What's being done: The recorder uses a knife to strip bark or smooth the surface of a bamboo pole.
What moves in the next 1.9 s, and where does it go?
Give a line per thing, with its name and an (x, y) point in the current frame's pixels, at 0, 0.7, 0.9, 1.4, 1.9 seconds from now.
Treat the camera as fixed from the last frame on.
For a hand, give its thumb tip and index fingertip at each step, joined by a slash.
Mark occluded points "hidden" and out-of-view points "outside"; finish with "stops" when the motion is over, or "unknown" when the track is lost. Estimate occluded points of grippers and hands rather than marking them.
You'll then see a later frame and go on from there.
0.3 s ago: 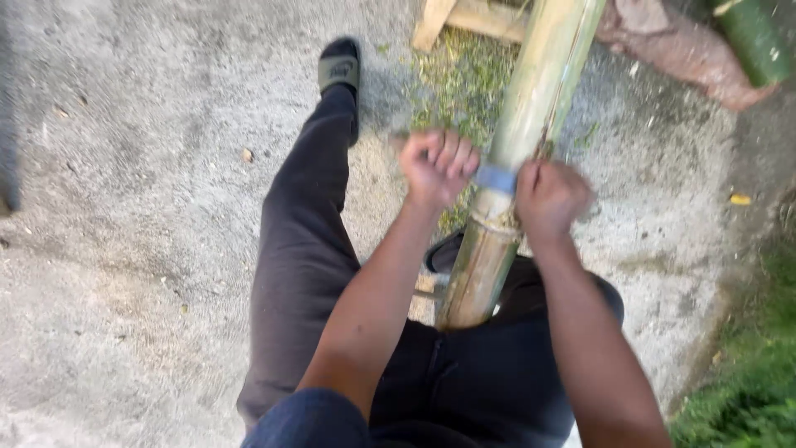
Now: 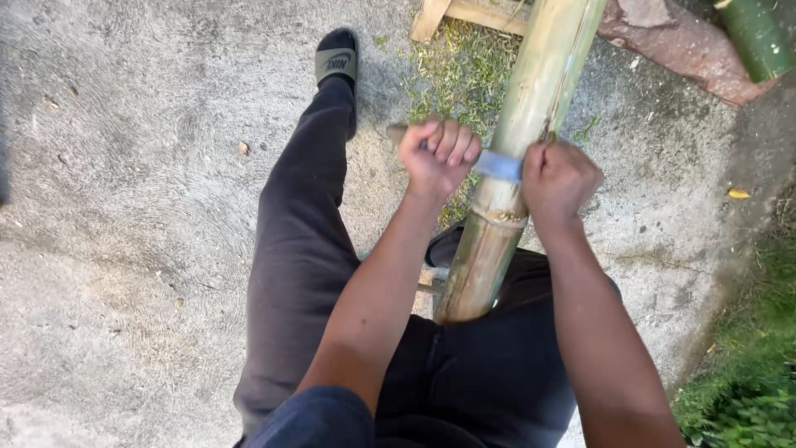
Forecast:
steel-bladed knife: (496, 165) (489, 198) (491, 194) (487, 213) (478, 207)
left hand: (432, 121)/(429, 147) (432, 154)/(425, 179) (433, 145)/(430, 171) (435, 160)/(430, 185) (417, 158)/(414, 183)
right hand: (543, 141)/(542, 172) (537, 175)/(537, 205) (534, 179)/(532, 197) (534, 194)/(533, 222) (524, 183)/(521, 210)

